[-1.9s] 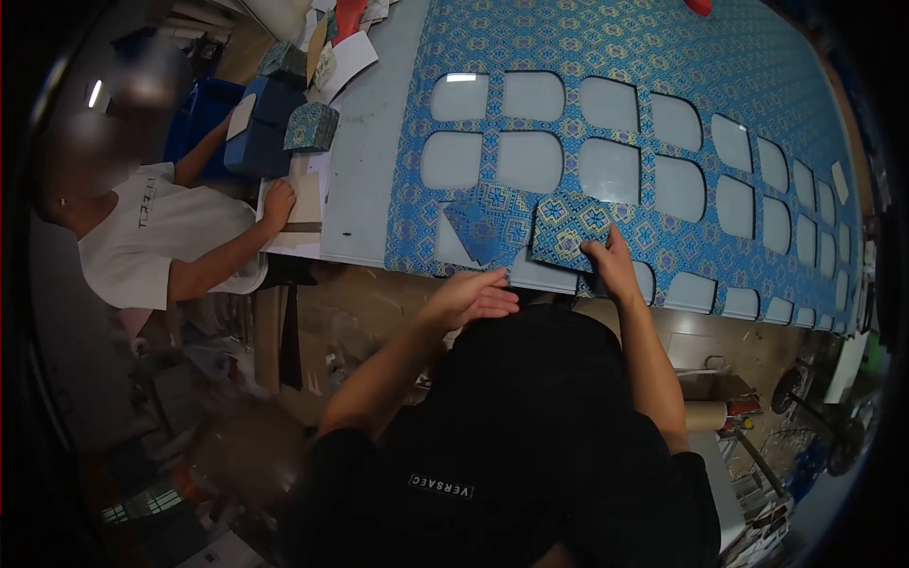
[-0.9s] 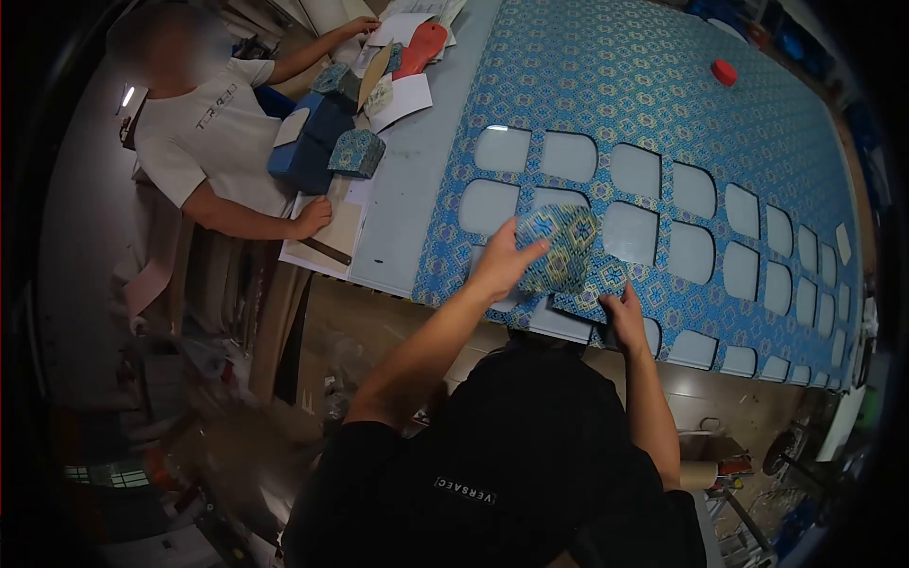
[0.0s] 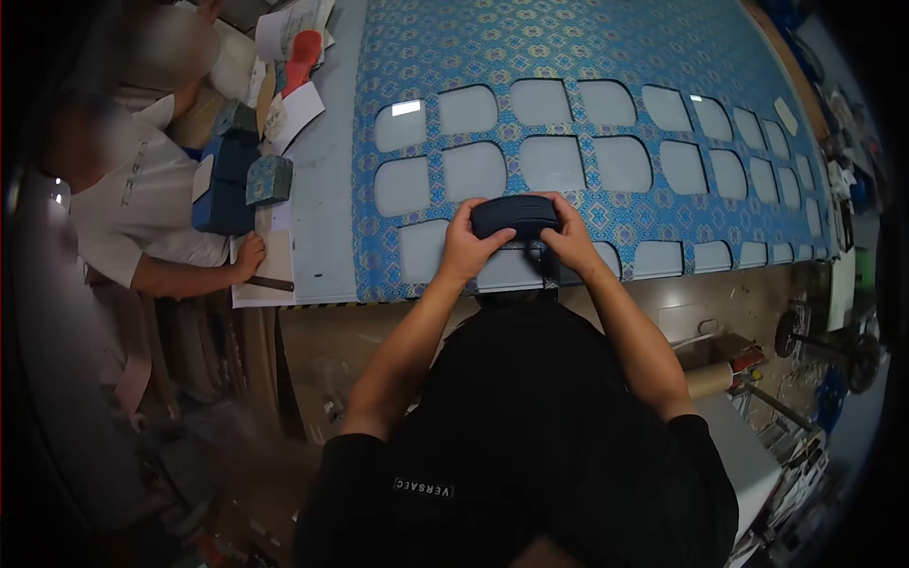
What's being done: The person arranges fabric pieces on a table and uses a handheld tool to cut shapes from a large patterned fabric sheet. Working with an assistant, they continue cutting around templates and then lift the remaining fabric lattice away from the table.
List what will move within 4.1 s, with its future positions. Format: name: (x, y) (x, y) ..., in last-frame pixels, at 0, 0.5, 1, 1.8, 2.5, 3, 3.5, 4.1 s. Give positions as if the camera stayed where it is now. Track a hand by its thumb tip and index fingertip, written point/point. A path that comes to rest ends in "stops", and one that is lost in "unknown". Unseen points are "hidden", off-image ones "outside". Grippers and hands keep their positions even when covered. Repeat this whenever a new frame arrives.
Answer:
thick stack of blue patterned fabric pieces: (516, 217) (527, 227) (517, 224) (389, 196) (249, 177) (247, 174) (251, 172) (269, 171)
left hand: (513, 232)/(493, 204) (524, 242)/(502, 212) (521, 235)/(499, 212) (432, 215)/(428, 197) (250, 188)/(253, 191) (248, 185)/(251, 185) (254, 185)/(246, 203) (431, 191)/(422, 164)
right hand: (544, 234)/(531, 199) (545, 241)/(538, 210) (536, 239)/(536, 214) (468, 206)/(471, 192) (556, 222)/(554, 213) (556, 220)/(553, 213) (559, 224)/(556, 218) (560, 228)/(559, 223)

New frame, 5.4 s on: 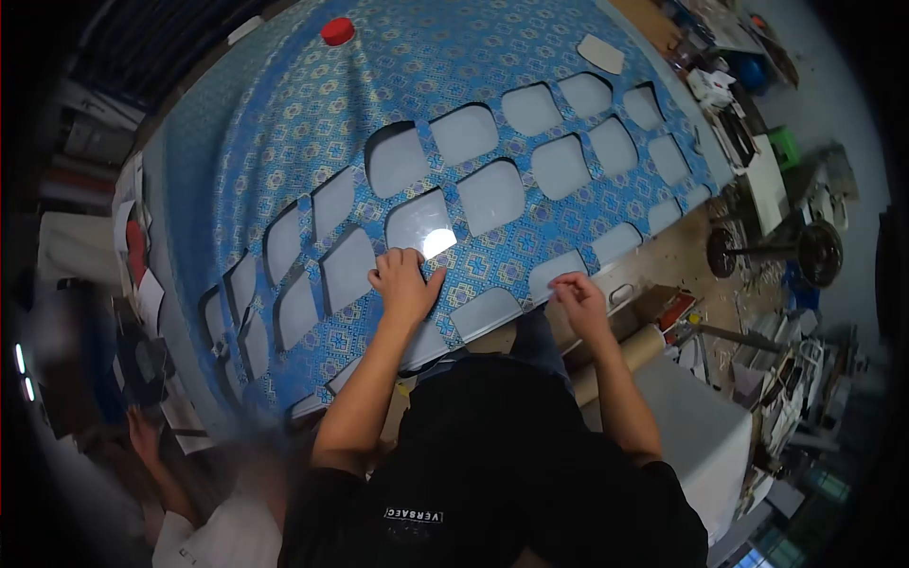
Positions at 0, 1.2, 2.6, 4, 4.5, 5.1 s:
large blue patterned fabric sheet with cutouts: (405, 121) (358, 141) (416, 87) (384, 78) stops
small metal cutting knife: hidden (694, 125) (703, 140) (627, 66) stops
left hand: (441, 271)/(419, 263) (494, 211)/(463, 220) (460, 226)/(453, 243) (352, 192)/(323, 195) (349, 196)/(327, 197) unknown
right hand: (557, 287)/(555, 282) (691, 130)/(698, 139) (698, 140)/(703, 141) (621, 68)/(625, 60) stops

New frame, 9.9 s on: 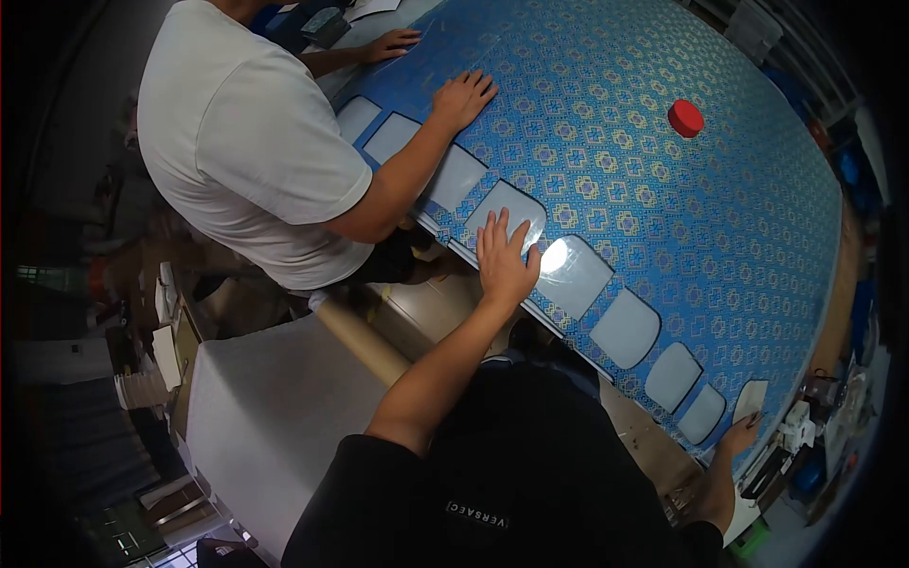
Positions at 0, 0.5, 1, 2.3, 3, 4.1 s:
small metal cutting knife: (751, 422) (733, 445) (733, 440) (726, 453) (704, 397) (539, 330)
left hand: (533, 249)/(526, 225) (515, 266)/(511, 244) (511, 265)/(508, 242) unknown
right hand: (751, 415)/(760, 413) (729, 442)/(723, 453) (728, 441)/(726, 447) (723, 447)/(722, 453) (713, 391)/(710, 390) (546, 329)/(546, 301)

